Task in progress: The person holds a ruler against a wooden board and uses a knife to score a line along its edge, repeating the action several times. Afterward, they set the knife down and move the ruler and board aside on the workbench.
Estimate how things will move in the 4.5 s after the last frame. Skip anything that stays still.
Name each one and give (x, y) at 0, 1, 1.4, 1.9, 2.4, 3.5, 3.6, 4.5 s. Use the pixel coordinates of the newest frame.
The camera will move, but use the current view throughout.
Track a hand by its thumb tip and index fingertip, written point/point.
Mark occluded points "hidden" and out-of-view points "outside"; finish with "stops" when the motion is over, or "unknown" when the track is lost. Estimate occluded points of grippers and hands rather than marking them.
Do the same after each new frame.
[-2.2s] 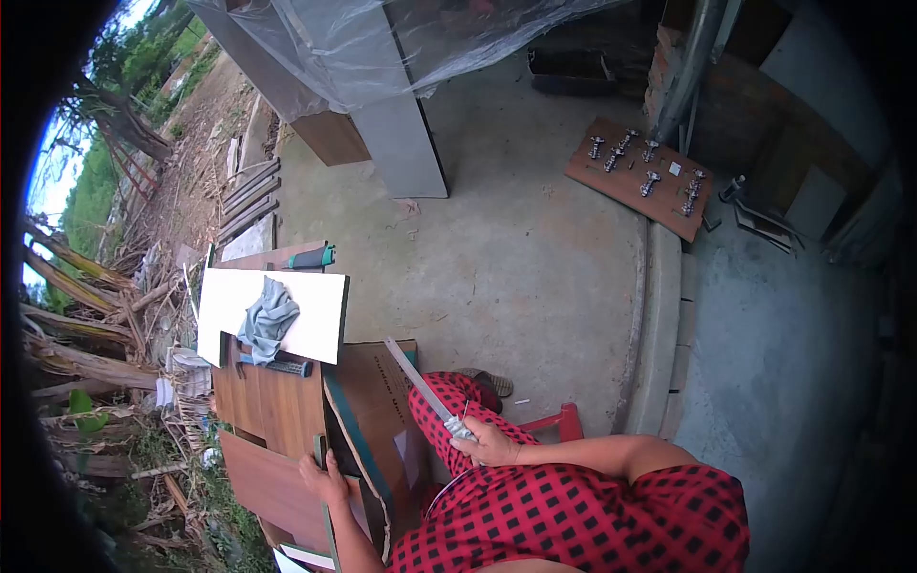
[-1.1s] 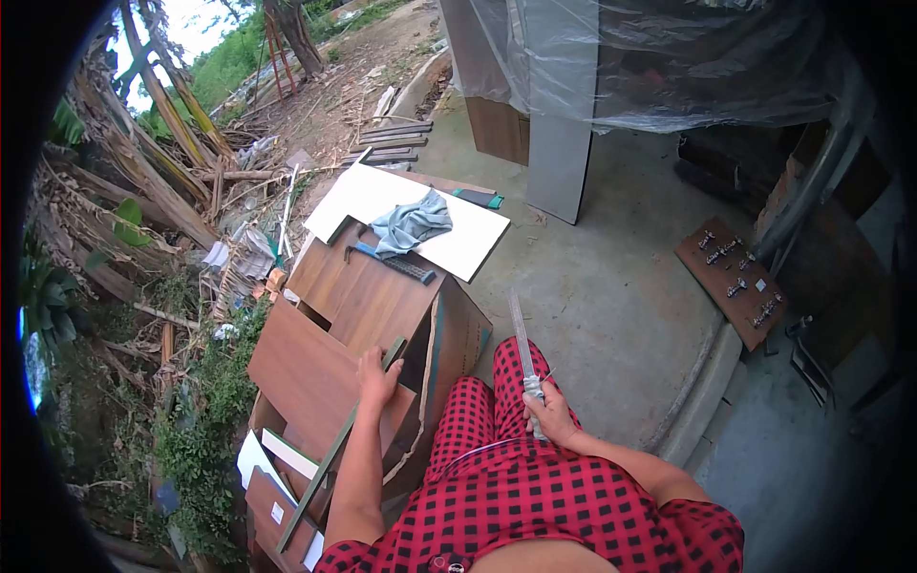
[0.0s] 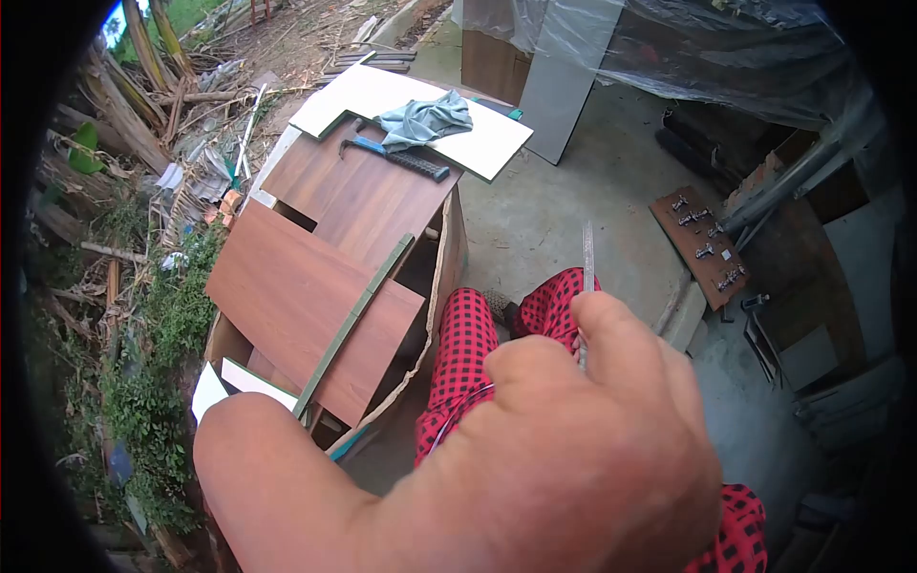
flat metal file with wrapped handle: (589, 279) (585, 289) (584, 293) (578, 291) (580, 293) (580, 293) (580, 293) (568, 295)
long narrow green and grey strip (ruler): (341, 338) (341, 338) (341, 338) (333, 363) (330, 365) (364, 330) (426, 304) (426, 304)

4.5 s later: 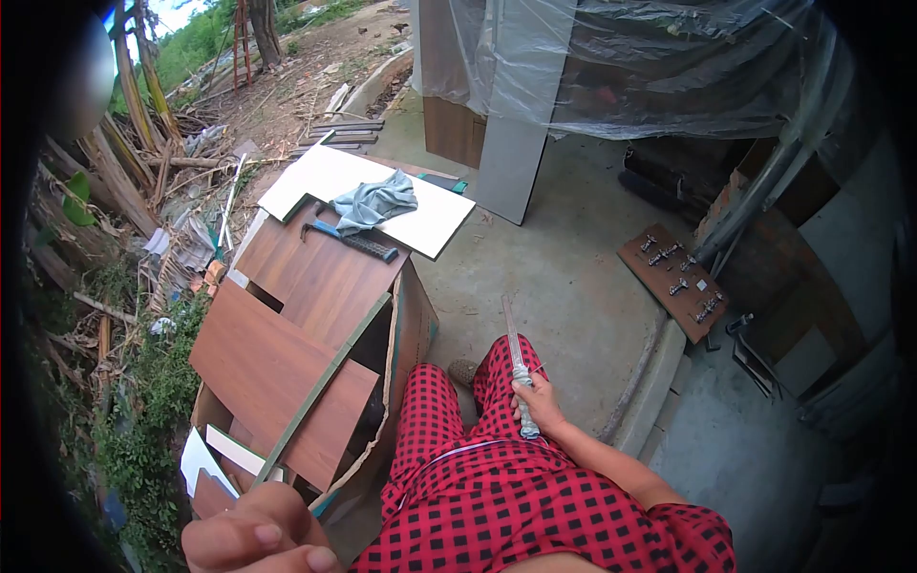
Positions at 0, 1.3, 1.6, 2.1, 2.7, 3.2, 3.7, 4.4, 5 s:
flat metal file with wrapped handle: (516, 361) (520, 360) (504, 338) (397, 307) (391, 304) (416, 320) (395, 314) (415, 320) (400, 314)
long narrow green and grey strip (ruler): (311, 398) (296, 409) (294, 410) (298, 407) (299, 404) (289, 416) (289, 423) (290, 422) (293, 416)
right hand: (514, 384)/(515, 384) (519, 382)/(520, 384) (511, 377)/(512, 371) (422, 336)/(433, 327) (417, 332)/(425, 322) (450, 347)/(457, 336) (426, 338)/(434, 328) (440, 345)/(450, 333) (430, 342)/(439, 331)

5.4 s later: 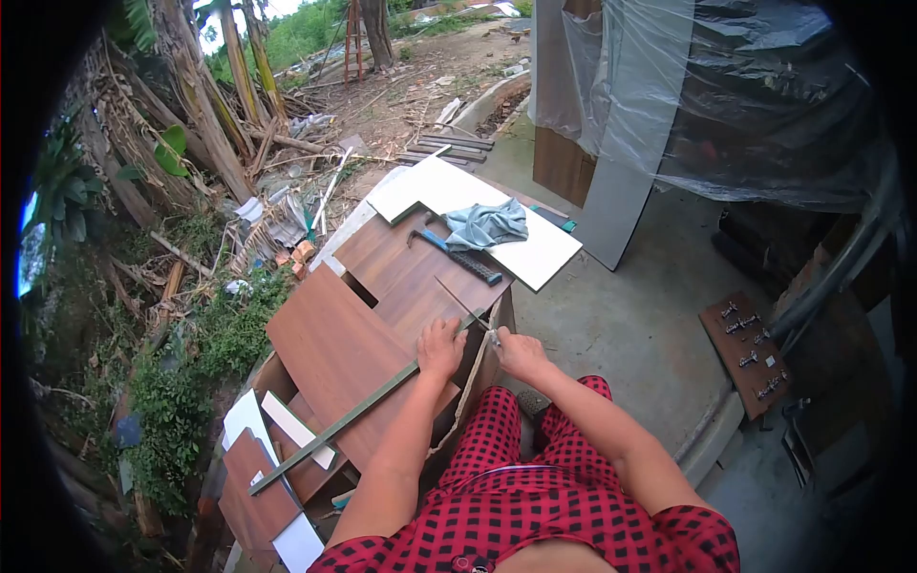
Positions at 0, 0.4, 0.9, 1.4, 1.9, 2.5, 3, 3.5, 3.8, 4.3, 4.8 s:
flat metal file with wrapped handle: (476, 317) (520, 356) (505, 347) (483, 324) (483, 323) (482, 319) (504, 340) (515, 353) (483, 320) (487, 326) (510, 348)
right hand: (498, 349)/(508, 342) (542, 385)/(550, 377) (524, 376)/(533, 368) (502, 355)/(512, 348) (502, 353)/(512, 346) (505, 352)/(512, 347) (526, 371)/(535, 366) (536, 383)/(543, 376) (502, 351)/(510, 347) (510, 355)/(515, 349) (533, 378)/(540, 371)

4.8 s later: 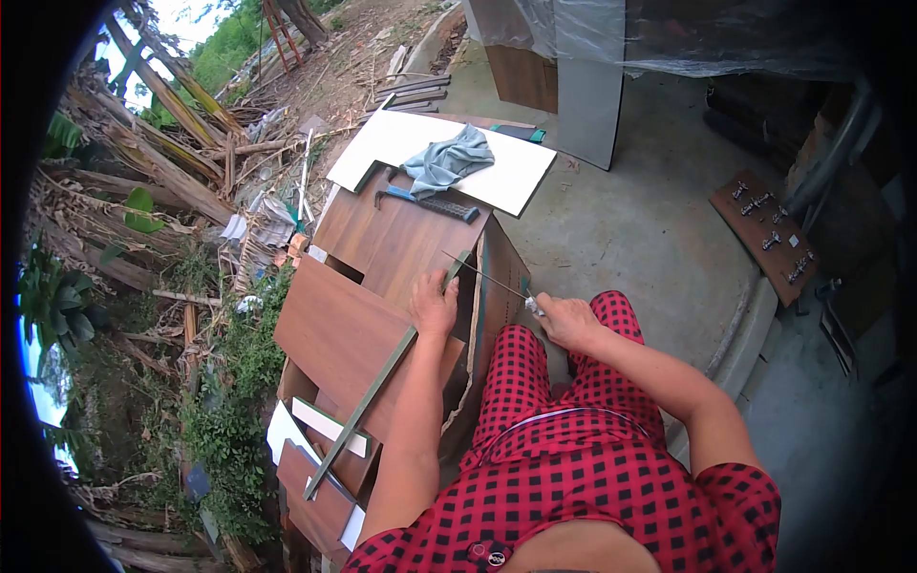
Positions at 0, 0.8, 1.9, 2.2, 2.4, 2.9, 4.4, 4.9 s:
flat metal file with wrapped handle: (503, 286) (491, 277) (464, 261) (511, 288) (504, 286) (472, 266) (555, 290) (597, 299)
right hand: (536, 314)/(542, 304) (526, 305)/(533, 297) (494, 284)/(499, 279) (543, 319)/(551, 311) (538, 318)/(545, 310) (505, 293)/(512, 288) (566, 324)/(575, 321) (600, 324)/(600, 327)

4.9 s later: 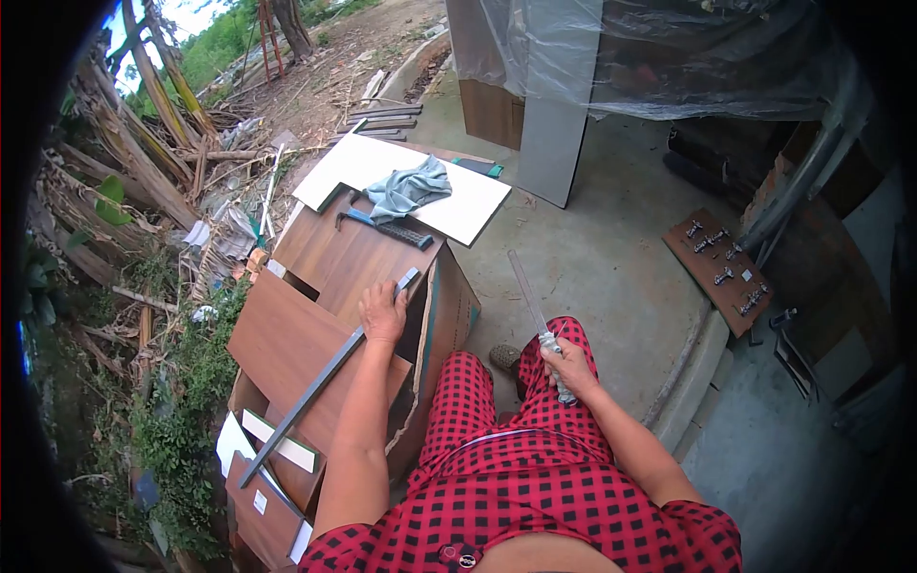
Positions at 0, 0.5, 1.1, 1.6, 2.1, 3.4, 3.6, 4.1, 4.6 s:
flat metal file with wrapped handle: (542, 327) (546, 332) (427, 290) (414, 286) (431, 303) (446, 314) (435, 306) (435, 313) (448, 315)
long narrow green and grey strip (ruler): (324, 377) (327, 374) (314, 386) (316, 383) (316, 386) (317, 394) (318, 401) (314, 392) (314, 393)
right hand: (543, 350)/(543, 353) (548, 352)/(553, 360) (452, 320)/(462, 311) (438, 316)/(450, 308) (455, 331)/(466, 322) (471, 346)/(481, 338) (462, 336)/(472, 327) (466, 342)/(478, 334) (475, 348)/(487, 347)

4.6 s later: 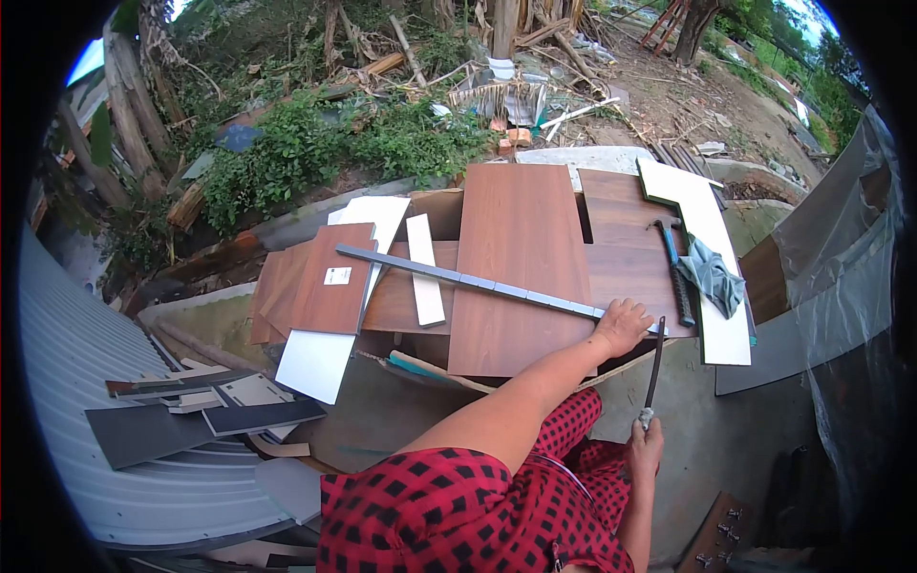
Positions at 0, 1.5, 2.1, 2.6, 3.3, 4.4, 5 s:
flat metal file with wrapped handle: (653, 384) (646, 376) (650, 342) (650, 347) (648, 347) (642, 387) (643, 377)
right hand: (637, 422)/(642, 430) (634, 414)/(643, 418) (639, 380)/(647, 384) (640, 383)/(648, 388) (637, 387)/(646, 392) (629, 423)/(638, 427) (630, 413)/(639, 417)

